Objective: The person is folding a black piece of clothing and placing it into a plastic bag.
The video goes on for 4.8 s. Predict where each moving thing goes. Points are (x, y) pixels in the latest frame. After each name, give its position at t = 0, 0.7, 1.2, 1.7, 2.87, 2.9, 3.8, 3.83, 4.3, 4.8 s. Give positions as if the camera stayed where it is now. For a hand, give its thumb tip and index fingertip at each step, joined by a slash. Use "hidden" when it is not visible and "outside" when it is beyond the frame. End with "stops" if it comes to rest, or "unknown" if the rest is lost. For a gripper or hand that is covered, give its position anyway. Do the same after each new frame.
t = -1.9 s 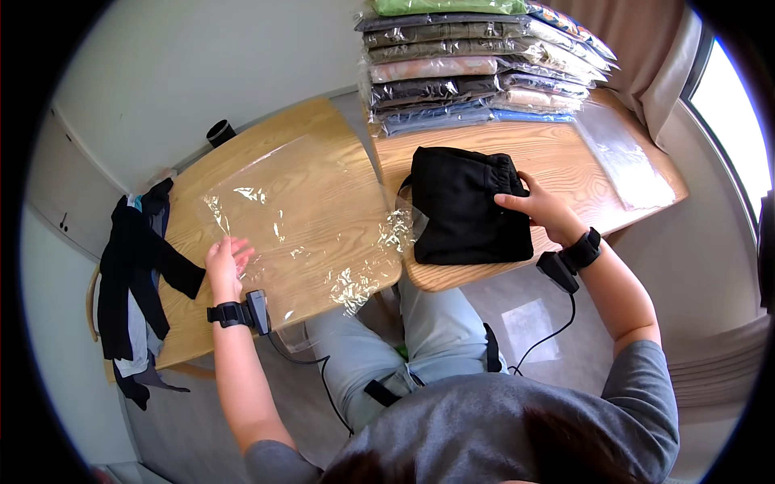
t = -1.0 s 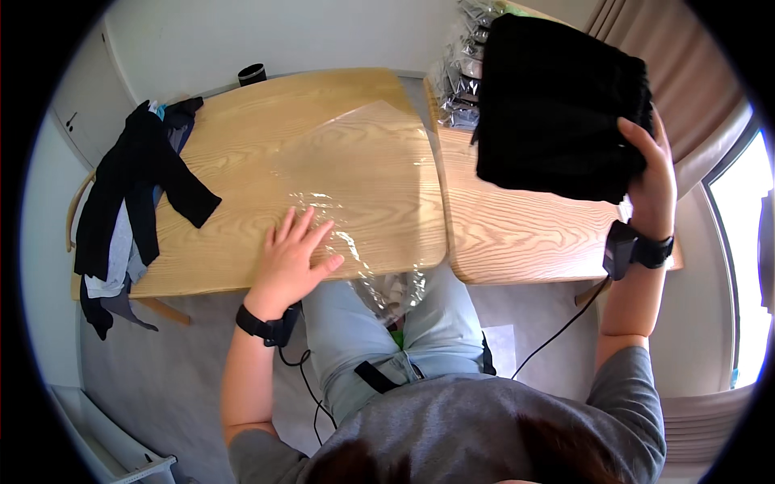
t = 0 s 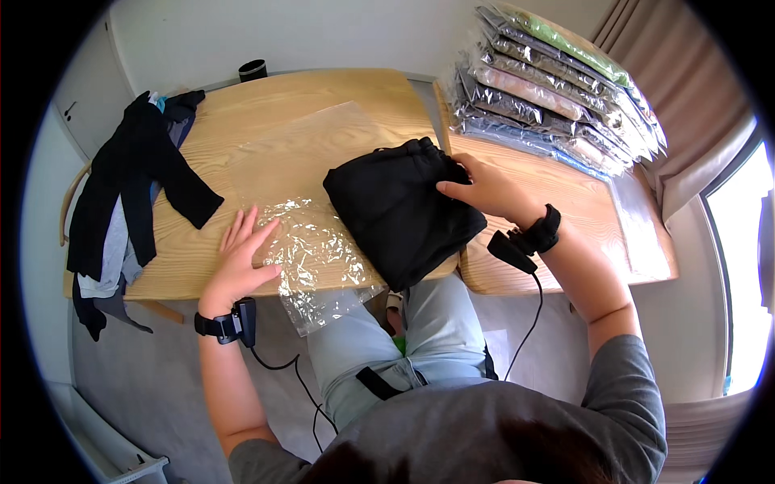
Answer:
folded black garment: (403, 212) (350, 241) (350, 242) (326, 257) (323, 244) (322, 244) (345, 228) (345, 228) (360, 222) (367, 229)
clear plastic bag: (305, 206) (304, 146) stops
left hand: (274, 271)/(276, 220) (265, 238)/(260, 206) (275, 302)/(269, 278) (279, 292)/(275, 275) (257, 291)/(240, 272) (255, 289)/(238, 269) (290, 250)/(263, 233) (289, 250)/(262, 233) (286, 224)/(254, 187) (387, 159)/(393, 154)
right hand: (442, 193)/(452, 161) (384, 236)/(385, 174) (401, 229)/(404, 193) (332, 195)/(351, 148) (388, 217)/(417, 193) (387, 218)/(416, 192) (377, 238)/(378, 198) (378, 240)/(379, 199) (454, 227)/(460, 214) (456, 259)/(463, 251)

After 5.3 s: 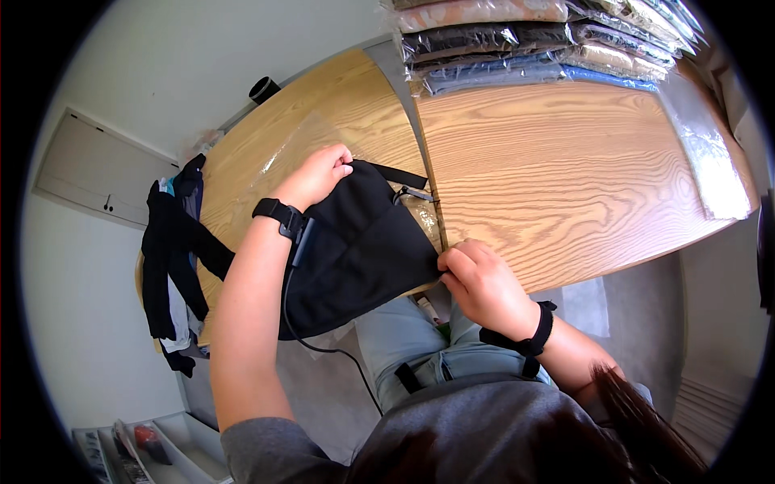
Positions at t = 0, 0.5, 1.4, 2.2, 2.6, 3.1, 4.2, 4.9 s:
folded black garment: (356, 248) (333, 254) (341, 246) (320, 268) (400, 304) (440, 366) (421, 341) (615, 222)
clear plastic bag: (303, 148) (303, 148) (303, 148) (303, 148) (303, 148) (303, 148) (303, 148) (352, 197)
left hand: (351, 170)/(345, 164) (230, 257)/(227, 243) (275, 281)/(285, 267) (269, 324)/(245, 290) (342, 367)/(296, 316) (448, 400)/(410, 334) (363, 362)/(337, 321) (356, 325)/(341, 291)
right hand: (448, 276)/(447, 268) (450, 247)/(451, 226) (384, 204)/(413, 167) (391, 227)/(372, 189) (472, 277)/(462, 236) (471, 371)/(435, 346) (475, 345)/(452, 301) (683, 259)/(655, 235)

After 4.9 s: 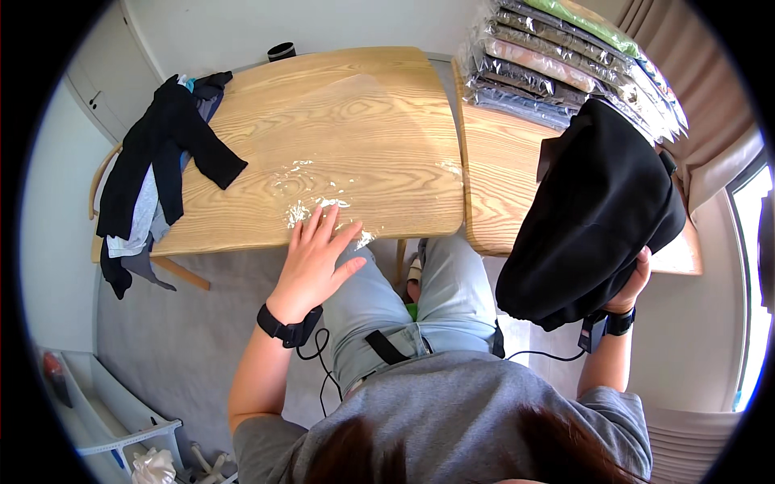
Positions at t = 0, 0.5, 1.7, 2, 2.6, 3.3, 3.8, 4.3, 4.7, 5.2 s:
folded black garment: (593, 218) (559, 219) (415, 242) (402, 233) (409, 229) (406, 224) (379, 185) (368, 174) (352, 160) (346, 152)
clear plastic bag: (361, 163) (344, 156) (352, 135) (339, 123) (339, 104) (343, 97) (341, 99) (333, 107) stops
left hand: (359, 261)/(355, 224) (363, 239)/(357, 209) (336, 217)/(336, 177) (333, 210)/(323, 172) (321, 231)/(336, 173) (320, 231)/(343, 180) (322, 228)/(347, 184) (315, 225)/(300, 193) (325, 218)/(311, 190) (316, 206)/(305, 172)
right hand: (639, 247)/(622, 226) (611, 242)/(594, 228) (470, 219)/(431, 226) (440, 209)/(408, 221) (426, 208)/(410, 225) (417, 191)/(400, 206) (399, 149)/(385, 157) (401, 173)/(394, 181) (373, 166)/(369, 165) (368, 155)/(363, 150)

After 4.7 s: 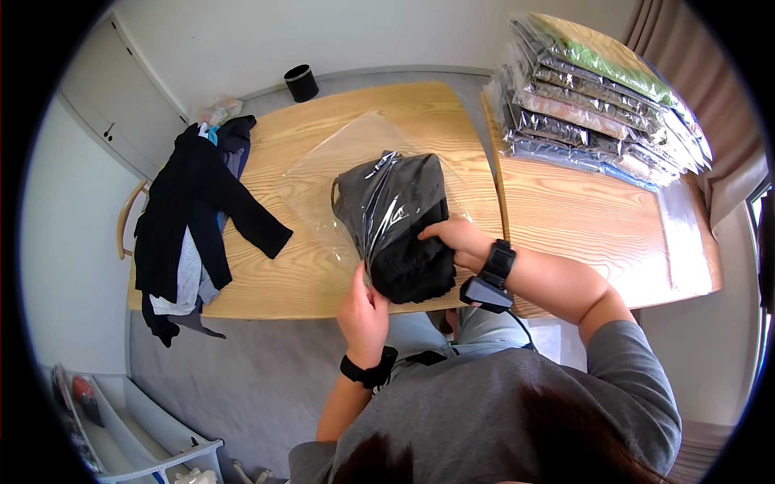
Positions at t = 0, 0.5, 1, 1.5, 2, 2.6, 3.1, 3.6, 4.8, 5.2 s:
folded black garment: (396, 225) (389, 216) (368, 200) (366, 202) (364, 192) (367, 187) (364, 203) (385, 177) (389, 198) (392, 204)
clear plastic bag: (375, 197) (375, 194) (365, 188) (365, 202) (365, 201) (374, 201) (374, 209) (398, 204) (400, 234) (401, 237)
left hand: (377, 287)/(362, 263) (367, 275)/(353, 245) (371, 282)/(360, 252) (378, 278)/(357, 252) (378, 281)/(362, 255) (385, 281)/(370, 255) (398, 297)/(393, 272) (407, 312)/(397, 285) (357, 141)/(352, 136) (390, 140)/(388, 147)
right hand: (418, 232)/(412, 228) (411, 220)/(405, 212) (392, 203)/(387, 186) (399, 245)/(381, 200) (376, 257)/(349, 214) (395, 194)/(403, 179) (365, 231)/(363, 236) (369, 208)/(369, 215) (428, 197)/(428, 178) (429, 205)/(431, 192)

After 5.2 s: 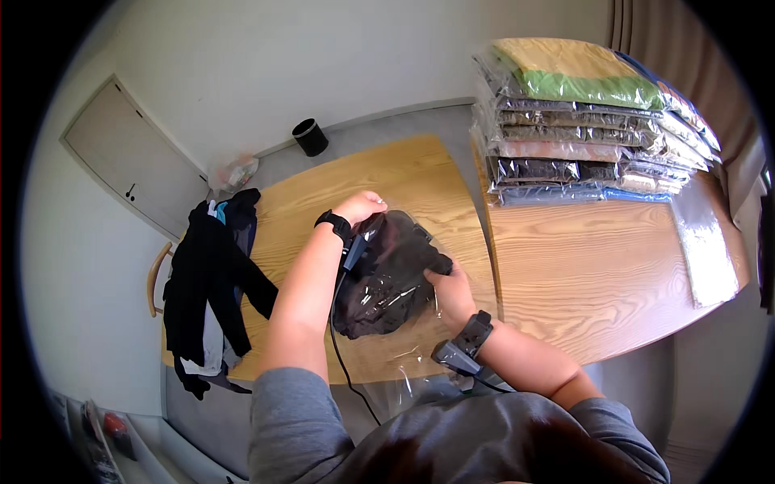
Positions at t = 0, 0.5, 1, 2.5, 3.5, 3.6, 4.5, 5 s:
folded black garment: (387, 272) (389, 268) (378, 271) (337, 264) (345, 276) (344, 277) (341, 288) (335, 289)
clear plastic bag: (400, 302) (401, 299) (393, 298) (364, 296) (368, 308) (367, 309) (372, 316) (372, 305)
left hand: (380, 206)/(380, 212) (335, 229)/(324, 241) (400, 352)/(407, 367) (392, 363)/(401, 375) (390, 385)/(391, 393) (390, 385)/(391, 392) (277, 362)/(295, 356) (282, 327)/(286, 319)
right hand: (420, 272)/(421, 257) (437, 249)/(432, 242) (388, 301)/(379, 277) (347, 318)/(311, 293) (350, 290)/(347, 257) (353, 293)/(347, 259) (333, 352)/(312, 319) (356, 344)/(309, 323)

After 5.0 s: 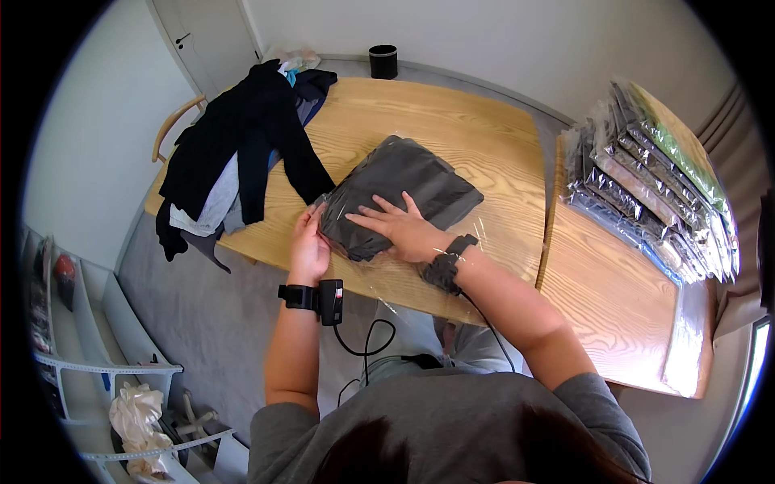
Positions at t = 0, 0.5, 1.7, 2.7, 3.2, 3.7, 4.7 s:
folded black garment: (397, 196) (401, 201) (431, 192) (489, 212) (500, 189) (483, 214) (470, 237)
clear plastic bag: (418, 230) (423, 240) (437, 142) (487, 153) (503, 126) (493, 146) (464, 278)
left hand: (316, 209)/(321, 203) (329, 215)/(303, 208) (340, 128)/(360, 131) (346, 117)/(363, 132) (345, 98)/(364, 111) (371, 99)/(387, 110) (385, 313)/(393, 293)
right hand: (386, 259)/(352, 216) (428, 281)/(423, 244) (551, 169)/(542, 144) (606, 140)/(586, 161) (625, 138)/(605, 146) (596, 137)/(584, 148) (535, 321)/(531, 308)

